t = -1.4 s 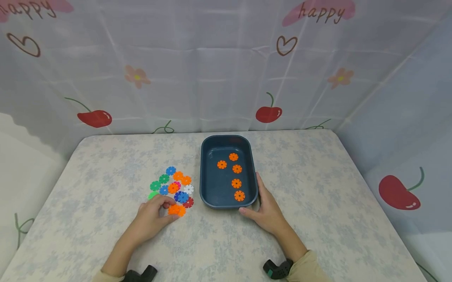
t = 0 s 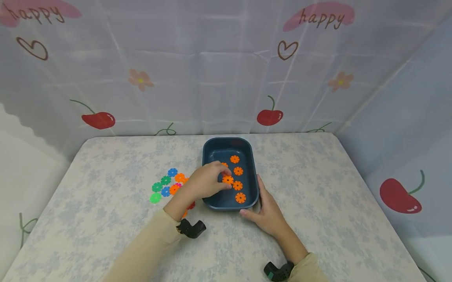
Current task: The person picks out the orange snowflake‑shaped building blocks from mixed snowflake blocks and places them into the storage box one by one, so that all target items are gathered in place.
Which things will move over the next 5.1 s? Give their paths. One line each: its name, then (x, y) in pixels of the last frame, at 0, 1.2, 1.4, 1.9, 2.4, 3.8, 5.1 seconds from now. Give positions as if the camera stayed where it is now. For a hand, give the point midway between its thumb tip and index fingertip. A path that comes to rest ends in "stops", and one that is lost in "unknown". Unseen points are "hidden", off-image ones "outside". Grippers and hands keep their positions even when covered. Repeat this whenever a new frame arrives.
orange snowflake block: (174, 190) (174, 190) (174, 190) (174, 190) (174, 190) (216, 155) (228, 166)
left hand: (232, 182) (232, 182) (235, 180) (198, 170) (177, 189) (220, 155) (232, 166)

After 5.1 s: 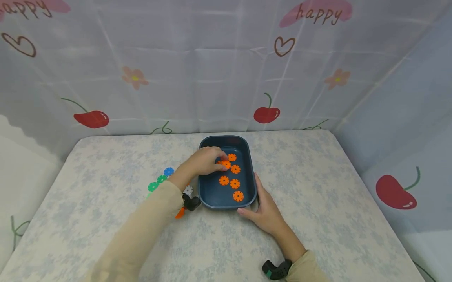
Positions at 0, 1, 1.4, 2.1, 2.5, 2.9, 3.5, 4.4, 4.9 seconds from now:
left hand: (229, 165) (222, 157) (187, 170) (181, 176) (180, 176) (178, 178) (183, 179) (185, 175) (187, 176)

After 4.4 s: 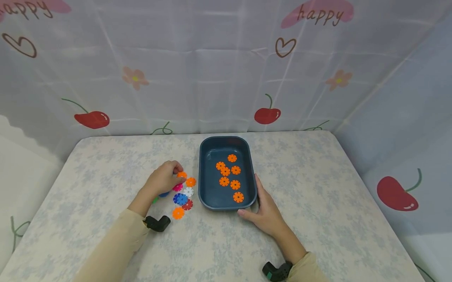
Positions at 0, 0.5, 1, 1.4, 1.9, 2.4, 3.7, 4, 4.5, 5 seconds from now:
orange snowflake block: (182, 175) (182, 175) (178, 176) (178, 179) (182, 168) (207, 171) (227, 197) stops
left hand: (186, 176) (188, 177) (187, 178) (186, 180) (188, 168) (214, 173) (229, 198) (230, 188) (189, 191) (182, 212)

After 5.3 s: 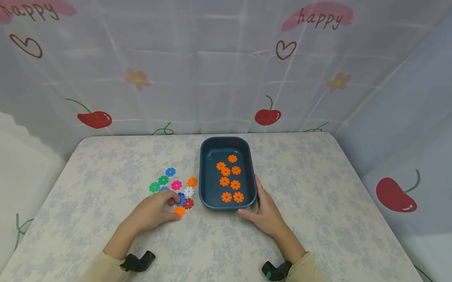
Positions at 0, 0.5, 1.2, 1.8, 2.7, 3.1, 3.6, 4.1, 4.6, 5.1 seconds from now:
orange snowflake block: (179, 211) (176, 209) (177, 209) (179, 210) (181, 209) (181, 208) (182, 198) (206, 185) (212, 185) (216, 186)
left hand: (182, 211) (179, 211) (181, 212) (183, 212) (184, 211) (186, 211) (187, 199) (209, 187) (215, 185) (220, 187)

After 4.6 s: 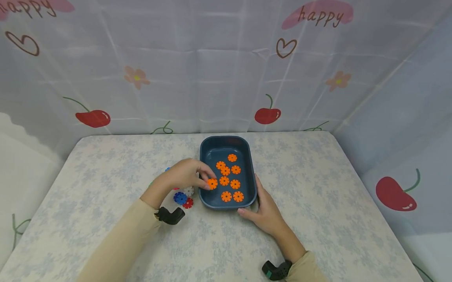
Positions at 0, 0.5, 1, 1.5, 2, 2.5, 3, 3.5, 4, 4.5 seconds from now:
orange snowflake block: (192, 182) (192, 182) (192, 182) (192, 182) (192, 182) (192, 181) (190, 181) (189, 180) (189, 158) (211, 148)
left hand: (215, 185) (219, 186) (219, 189) (222, 182) (194, 165) (194, 182) (194, 183) (192, 182) (192, 159) (212, 148)

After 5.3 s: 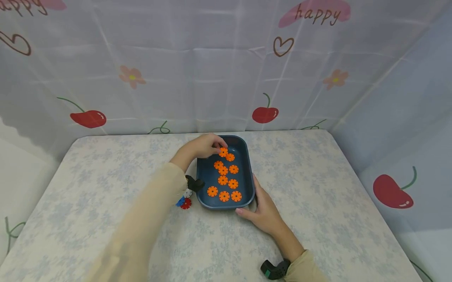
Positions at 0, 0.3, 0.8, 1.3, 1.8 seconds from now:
left hand: (226, 150) (226, 151) (223, 152) (224, 146) (198, 139)

